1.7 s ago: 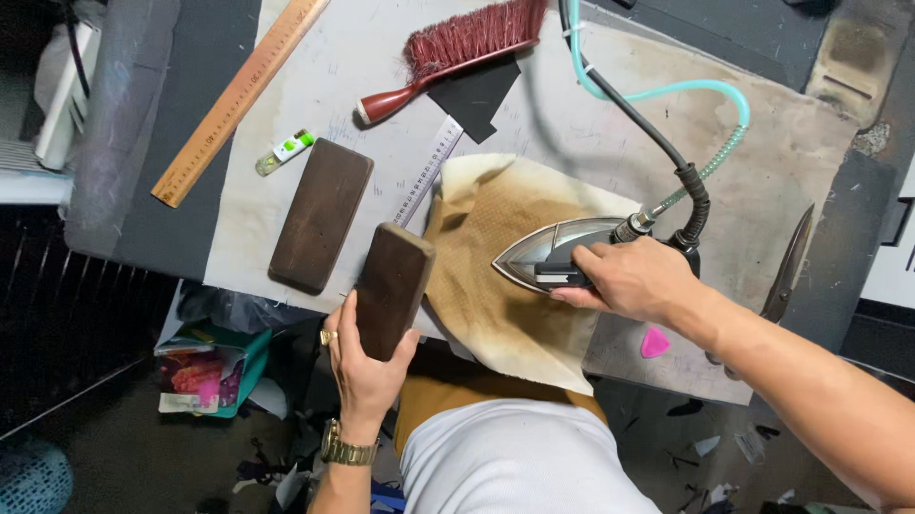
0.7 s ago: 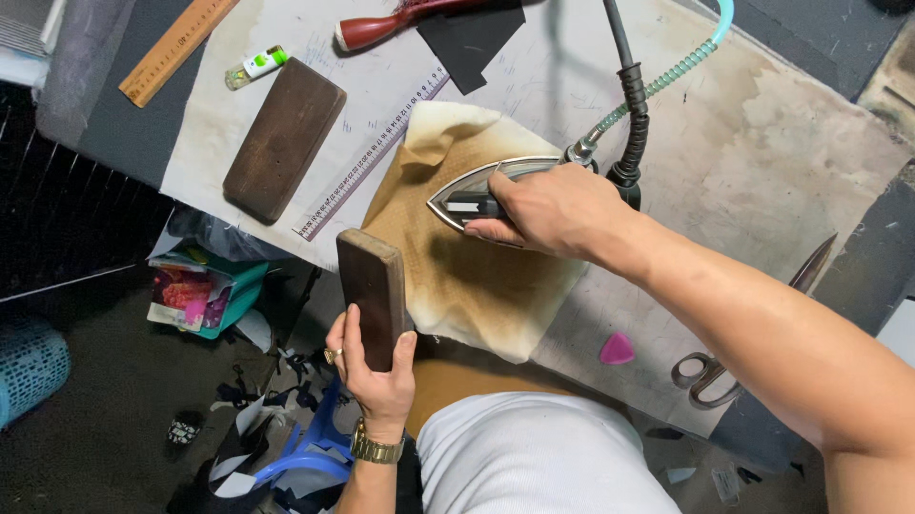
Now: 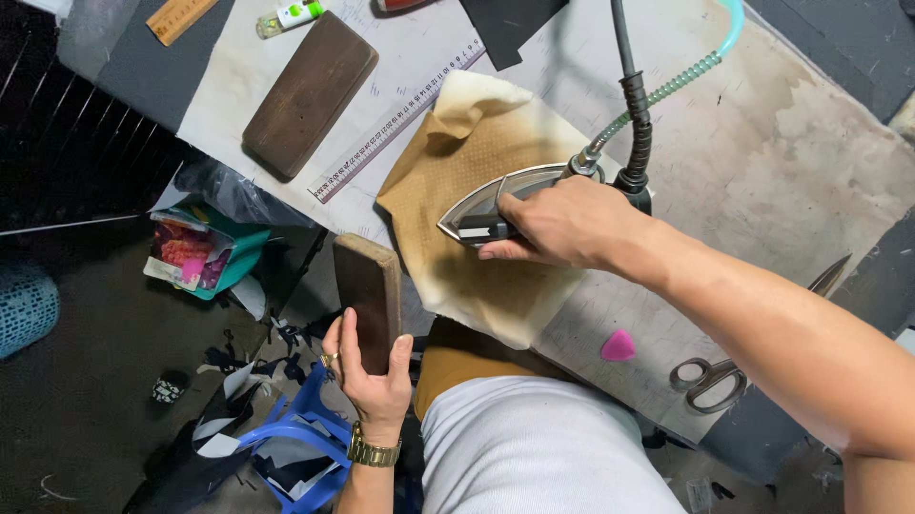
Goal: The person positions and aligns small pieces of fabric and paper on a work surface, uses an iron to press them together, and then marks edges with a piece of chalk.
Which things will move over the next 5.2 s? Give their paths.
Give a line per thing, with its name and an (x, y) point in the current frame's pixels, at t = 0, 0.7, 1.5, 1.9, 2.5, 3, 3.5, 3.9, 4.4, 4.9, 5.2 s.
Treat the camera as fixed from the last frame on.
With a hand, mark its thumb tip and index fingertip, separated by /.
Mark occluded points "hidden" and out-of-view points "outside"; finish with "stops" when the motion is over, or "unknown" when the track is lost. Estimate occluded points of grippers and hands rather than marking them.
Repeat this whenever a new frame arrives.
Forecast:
steam iron with black handle: (536, 207) (553, 209) (546, 210) (557, 210) (543, 201) (589, 200) (700, 214) (754, 207) (771, 208) stops
dark rectangular pressing block: (369, 303) (366, 302) (373, 292) (376, 299) (371, 306) (460, 249) (545, 220) (546, 223) (552, 225) (538, 192) (545, 219)
left hand: (404, 338)/(351, 314) (401, 338)/(348, 312) (408, 332)/(353, 305) (409, 336)/(358, 309) (406, 344)/(353, 316) (465, 291)/(445, 250) (526, 257)/(532, 218) (520, 257)/(533, 220) (526, 261)/(532, 221) (510, 231)/(520, 189) (508, 251)/(534, 213)
right hand: (486, 260)/(528, 219) (509, 263)/(551, 220) (494, 263)/(532, 221) (511, 263)/(552, 219) (491, 250)/(533, 208) (538, 204)/(583, 198) (669, 181)/(704, 205) (742, 152)/(779, 183) (550, 278)/(570, 283) (529, 283)/(548, 275) (530, 283)/(547, 272)

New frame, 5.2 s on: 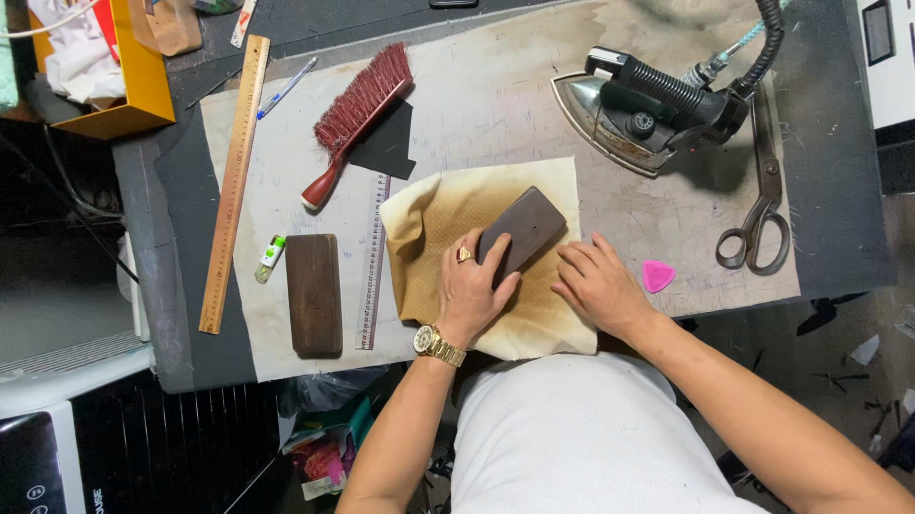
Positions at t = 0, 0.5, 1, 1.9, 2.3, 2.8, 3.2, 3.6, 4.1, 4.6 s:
dark rectangular pressing block: (518, 234) (524, 236) (525, 238) (523, 236) (524, 235) (518, 228) (507, 219) (523, 219) (525, 218) (518, 227)
left hand: (514, 275)/(506, 237) (518, 276)/(511, 241) (522, 273)/(515, 244) (523, 274)/(510, 239) (523, 270)/(509, 240) (521, 259)/(511, 225) (513, 252)/(503, 219) (528, 253)/(520, 219) (529, 253)/(519, 221) (522, 261)/(511, 228)
right hand: (552, 282)/(557, 264) (619, 177)/(626, 169) (678, 106)/(679, 67) (550, 278)/(557, 267) (543, 282)/(559, 273) (551, 278)/(565, 271) (554, 278)/(567, 272) (553, 278)/(567, 272) (618, 277)/(619, 273) (546, 279)/(547, 272)

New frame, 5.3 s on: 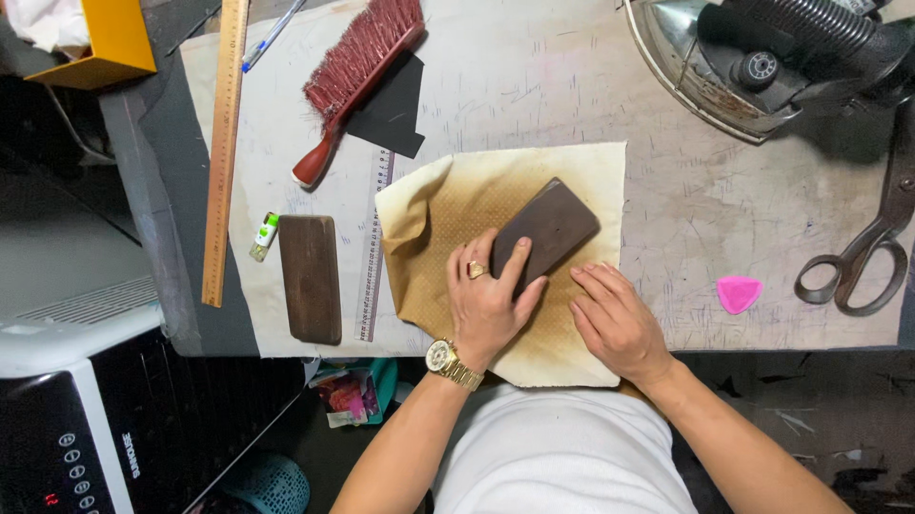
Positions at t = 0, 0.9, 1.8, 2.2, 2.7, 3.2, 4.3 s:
dark rectangular pressing block: (542, 236) (553, 241) (497, 47) stops
scorched cream pressing cloth: (503, 260) (503, 260) (463, 239) (311, 148) (301, 164) stops
small white folded piece: hidden hidden (566, 204) (566, 204) (535, 231) (521, 245) (534, 238)
left hand: (542, 278)/(527, 241) (540, 279)/(536, 244) (395, 245)/(405, 245) (315, 193)/(308, 166) (523, 237)/(529, 227) (488, 234)/(491, 211) (409, 145)/(399, 118)
right hand: (567, 300)/(570, 296) (563, 293)/(565, 288) (495, 322)/(494, 320) (588, 272)/(583, 259) (571, 235)/(585, 211) (563, 254)/(582, 236) (535, 278)/(548, 264)

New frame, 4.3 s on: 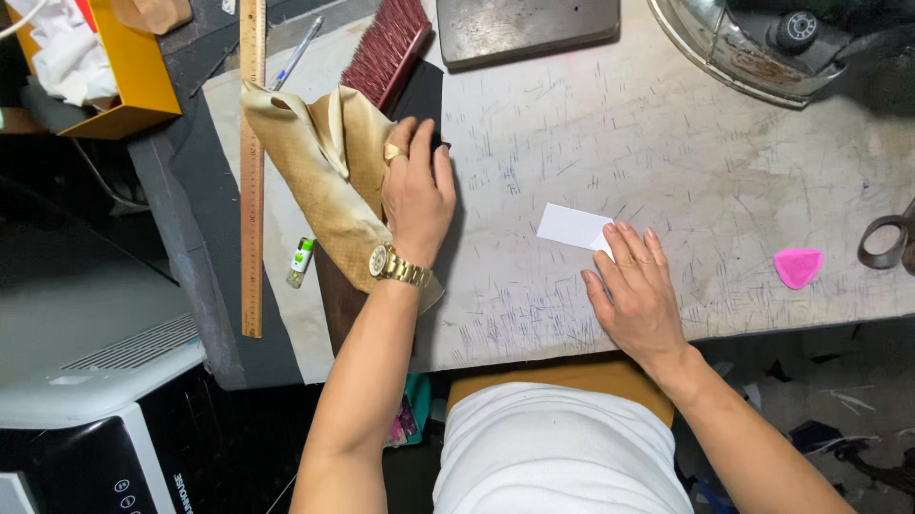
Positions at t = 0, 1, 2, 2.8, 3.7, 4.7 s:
small white folded piece: (578, 228) (580, 232) (597, 226) (569, 219) (598, 224) (622, 226)
black fabric piece: (422, 107) (502, 255) (589, 239) (574, 240) (595, 236) (610, 240)
left hand: (441, 148)/(430, 122) (495, 259)/(494, 258) (595, 256)/(582, 222) (593, 255)/(573, 228) (562, 250)/(577, 224) (567, 221)/(581, 197)
right hand: (583, 270)/(596, 252) (527, 281)/(541, 259) (619, 236)/(614, 229) (609, 250)/(615, 240) (643, 272)/(644, 270) (630, 253)/(644, 259)

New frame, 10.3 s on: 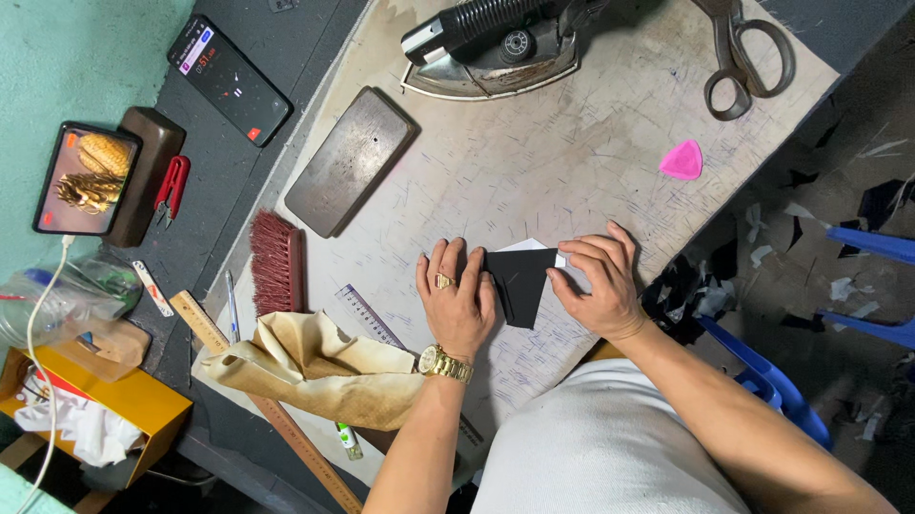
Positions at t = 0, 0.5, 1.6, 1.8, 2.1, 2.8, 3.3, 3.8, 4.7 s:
left hand: (485, 273)/(481, 250) (488, 274)/(483, 248) (437, 279)/(433, 261) (436, 279)/(431, 261) (476, 308)/(459, 295) (529, 280)/(496, 275) (502, 280)/(491, 250) (513, 293)/(492, 251) (499, 293)/(488, 258)
right hand: (549, 266)/(568, 264) (548, 264)/(568, 266) (622, 264)/(623, 257) (651, 264)/(648, 260) (680, 194)/(680, 187) (552, 244)/(553, 243) (588, 243)/(580, 230) (550, 300)/(562, 268) (556, 302)/(562, 282)

